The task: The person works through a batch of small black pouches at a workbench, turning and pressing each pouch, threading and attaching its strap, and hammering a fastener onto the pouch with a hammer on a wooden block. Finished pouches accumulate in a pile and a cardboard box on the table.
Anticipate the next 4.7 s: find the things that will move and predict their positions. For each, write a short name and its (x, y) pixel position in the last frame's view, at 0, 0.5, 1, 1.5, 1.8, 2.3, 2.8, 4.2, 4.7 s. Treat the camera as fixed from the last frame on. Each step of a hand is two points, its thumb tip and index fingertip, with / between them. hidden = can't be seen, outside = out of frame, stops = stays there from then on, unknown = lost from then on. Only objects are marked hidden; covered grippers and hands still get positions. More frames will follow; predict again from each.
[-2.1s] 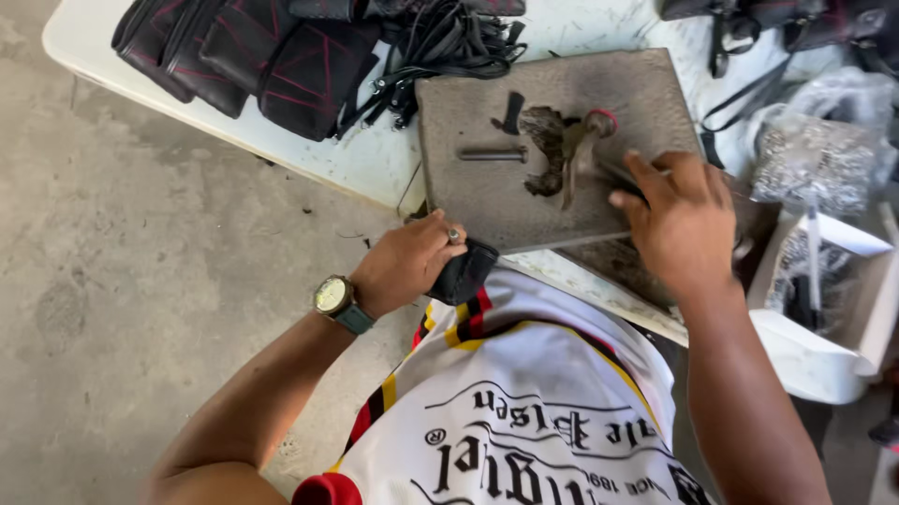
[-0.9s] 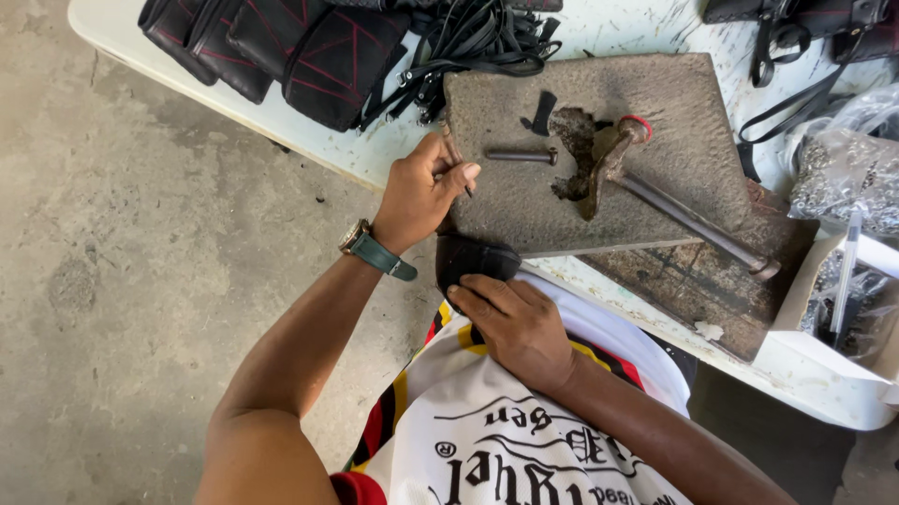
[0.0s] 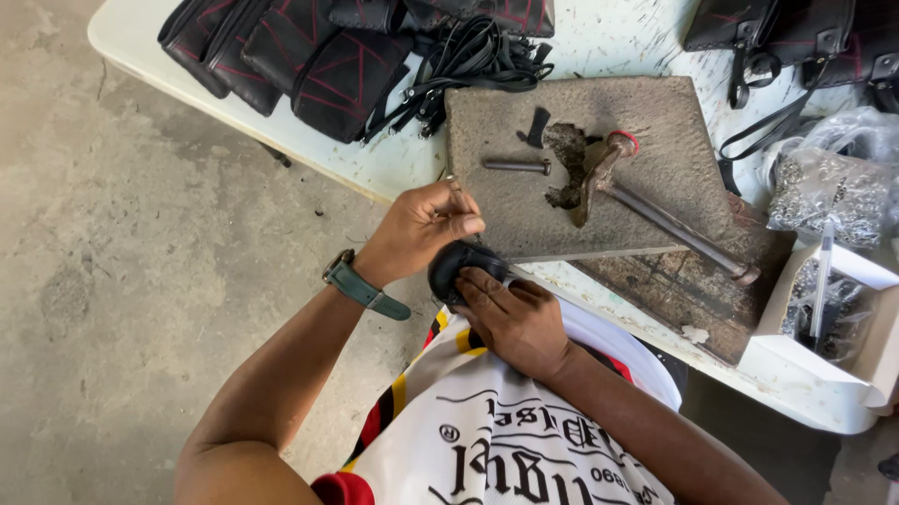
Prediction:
metal hammer with red band: (646, 210) (646, 210) (646, 210) (646, 210) (646, 210) (646, 210) (646, 210) (752, 167) (571, 229)
black pouch with red stitching: (462, 269) (456, 263) (465, 264) (461, 254) (463, 253) (469, 260) (474, 261) (479, 275) (481, 276)
thin metal hole punch: (462, 206) (445, 184) (450, 204) (462, 181) (513, 39) (513, 49) (463, 197) (476, 234) hidden
left hand: (477, 222)/(471, 219) (462, 194)/(455, 196) (464, 214)/(458, 217) (474, 187)/(465, 188) (533, 54)/(520, 56) (528, 64)/(514, 59) (478, 210)/(471, 209) (485, 248)/(478, 241) (486, 248)/(490, 236)
right hand: (462, 309)/(463, 285) (458, 285)/(463, 254) (469, 296)/(481, 266) (469, 276)/(469, 248) (473, 281)/(469, 250) (476, 293)/(474, 263) (482, 290)/(480, 261) (664, 186)/(694, 178) (597, 241)/(597, 218)

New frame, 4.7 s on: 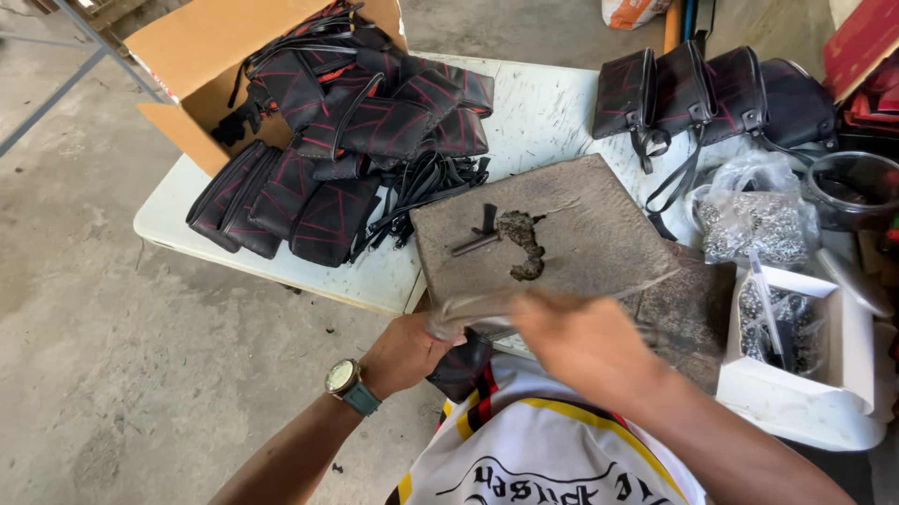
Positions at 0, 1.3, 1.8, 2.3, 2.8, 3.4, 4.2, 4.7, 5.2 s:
metal hammer with red band: (513, 309) (741, 285) stops
black pouch with red stitching: (462, 365) (454, 349) (468, 377) (601, 263) (559, 263) (544, 265) (572, 253) (631, 278) (634, 273)
thin metal hole punch: hidden (436, 318) (539, 197) (556, 205) stops
left hand: (461, 339)/(463, 327) (455, 329)/(447, 328) (534, 219)/(516, 204) (536, 241)/(533, 197) (548, 296)/(526, 230) (526, 291)/(519, 247) (579, 249)/(550, 229) (644, 287)/(625, 254) (646, 274)/(622, 233)
right hand: (539, 314)/(530, 296) (449, 394)/(432, 378) (463, 415)/(451, 384) (623, 306)/(670, 287) (628, 199)/(643, 171) (517, 147)/(523, 127) (630, 265)/(629, 256) (671, 297)/(656, 279) (679, 287)/(686, 268)

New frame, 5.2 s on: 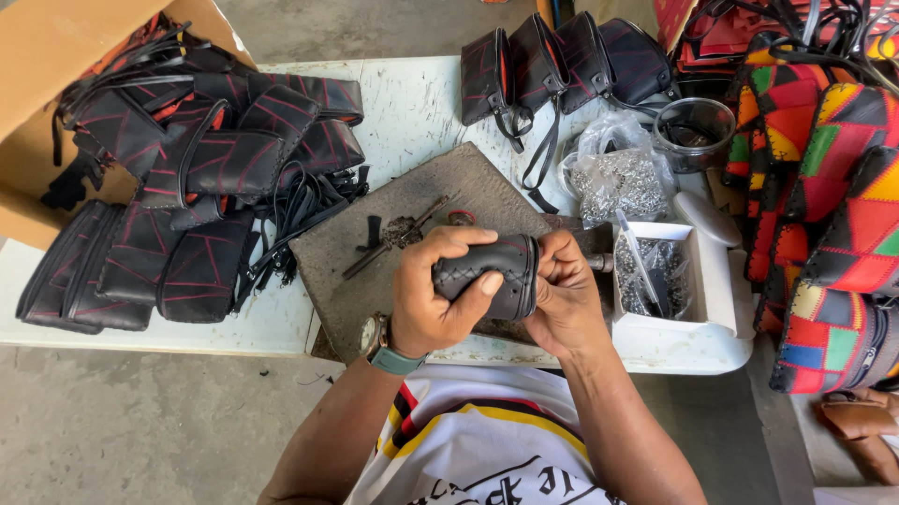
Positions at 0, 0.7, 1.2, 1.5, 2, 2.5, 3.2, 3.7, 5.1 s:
black pouch with red stitching: (489, 275) (497, 256) (482, 247) (486, 249) (485, 247) (485, 233) (483, 226) (457, 227) (456, 251)
left hand: (495, 276)/(458, 243) (506, 260)/(473, 235) (495, 261)/(462, 206) (495, 256)/(469, 201) (495, 255)/(469, 200) (498, 242)/(472, 189) (501, 247)/(469, 183) (462, 215)/(442, 194) (450, 251)/(433, 218)
right hand: (535, 277)/(541, 256) (546, 281)/(566, 247) (526, 268)/(555, 247) (529, 248)/(531, 222) (521, 254)/(525, 223) (516, 256)/(547, 219) (511, 248)/(520, 230) (620, 171)/(625, 166) (478, 256)/(498, 239)

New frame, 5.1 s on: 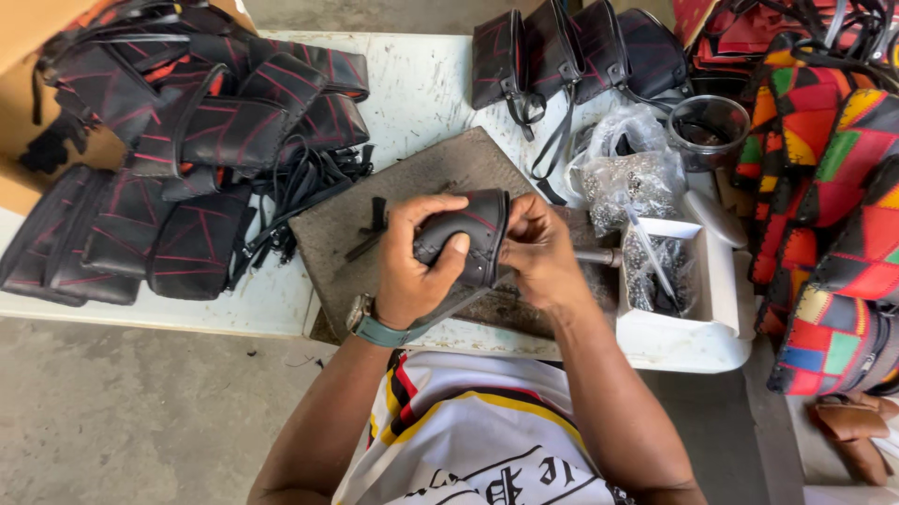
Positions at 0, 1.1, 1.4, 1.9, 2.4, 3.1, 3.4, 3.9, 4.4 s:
black pouch with red stitching: (466, 236) (491, 194) (479, 117) (457, 122) stops
black wrist strap with ring: hidden hidden hidden (292, 140) (255, 133) (281, 264) (342, 262) (457, 225) (463, 242)
small black leather tab: (378, 215) (378, 215) (378, 215) (378, 215) (378, 215) (383, 209) (403, 168) (491, 224) (482, 240)
left hand: (461, 235)/(446, 200) (510, 248)/(495, 228) (344, 163)/(335, 152) (300, 158)/(288, 154) (219, 132)/(184, 127) (271, 217)/(274, 209) (331, 209)/(333, 190) (469, 230)/(460, 217) (472, 237)/(468, 228)
right hand: (487, 242)/(508, 226) (524, 247)/(558, 231) (501, 152)/(519, 135) (496, 150)/(502, 118) (337, 135)/(332, 129) (395, 211)/(385, 199) (423, 171)/(421, 164) (488, 234)/(502, 232) (486, 250)/(500, 252)

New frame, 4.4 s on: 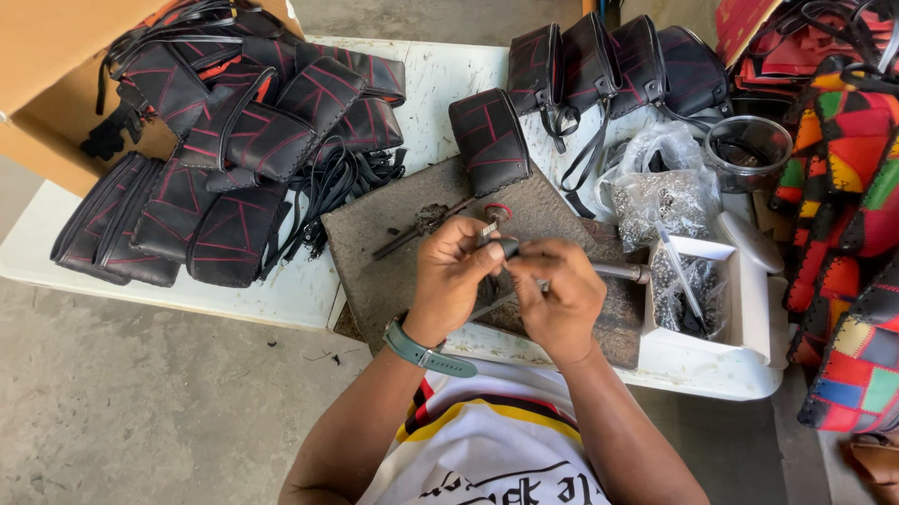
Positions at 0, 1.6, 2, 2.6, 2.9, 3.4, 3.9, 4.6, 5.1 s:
black wrist strap with ring: (489, 250) (481, 324) (445, 297) (217, 353) (245, 332) (245, 316) (246, 303) (287, 275) (327, 248)
small black leather tab: hidden hidden hidden hidden hidden hidden (417, 145) (404, 220) (422, 263)
left hand: (498, 245)/(494, 236) (506, 271)/(521, 274) (457, 300)/(460, 306) (284, 259)/(276, 240) (309, 239)/(300, 231) (281, 235)/(285, 234) (283, 220)/(280, 217) (283, 201)/(276, 197) (358, 243)/(355, 246)
right hand: (511, 259)/(525, 262) outside (688, 318)/(703, 275) (350, 208)/(330, 195) (408, 138)/(401, 136) (429, 157)/(412, 148) (429, 140)/(432, 136) (428, 226)/(425, 211) (412, 246)/(420, 228)

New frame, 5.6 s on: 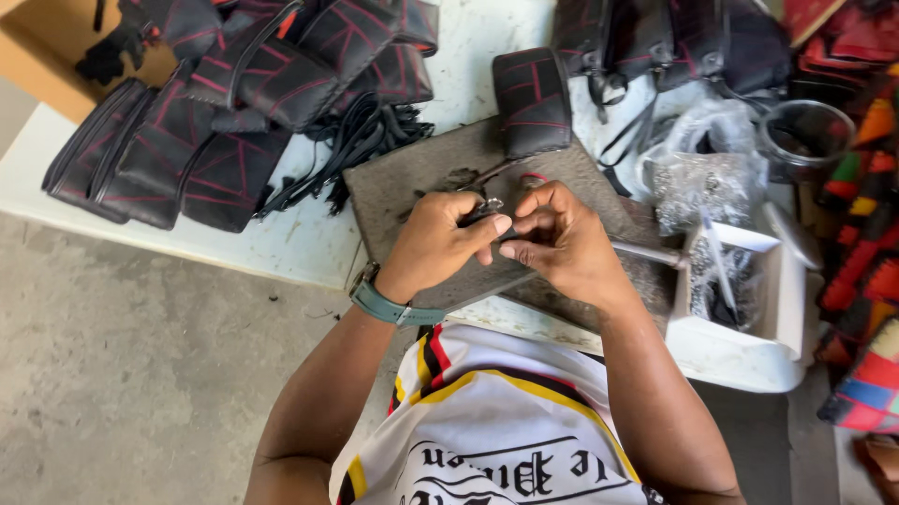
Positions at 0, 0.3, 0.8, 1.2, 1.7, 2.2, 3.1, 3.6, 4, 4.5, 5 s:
black wrist strap with ring: (478, 215) (535, 239) (536, 274) (534, 282) (544, 287) (551, 300) (548, 331) (564, 357) (554, 358) (561, 334) (562, 324)
small black leather tab: (508, 231) (578, 217) (600, 234) (579, 236) (579, 236) (586, 257) (584, 275) (629, 323) (650, 301) (647, 288) (612, 258)
left hand: (500, 219)/(490, 229) (561, 240)/(556, 246) (549, 230)/(572, 218) (552, 243)/(571, 223) (561, 242)/(571, 228) (566, 266)/(576, 246) (569, 286)/(580, 264) (602, 343)/(611, 321) (599, 323)/(601, 302) (586, 301)/(592, 278) (574, 267)/(573, 242)
right hand: (511, 244)/(528, 213) (583, 218)/(605, 200) (592, 250)/(609, 223) (587, 256)/(597, 239) (584, 257)/(593, 241) (591, 274)/(598, 260) (592, 287)/(594, 276) (635, 330)/(640, 327) (618, 304)/(639, 302) (609, 289)/(636, 288) (591, 272)/(601, 255)

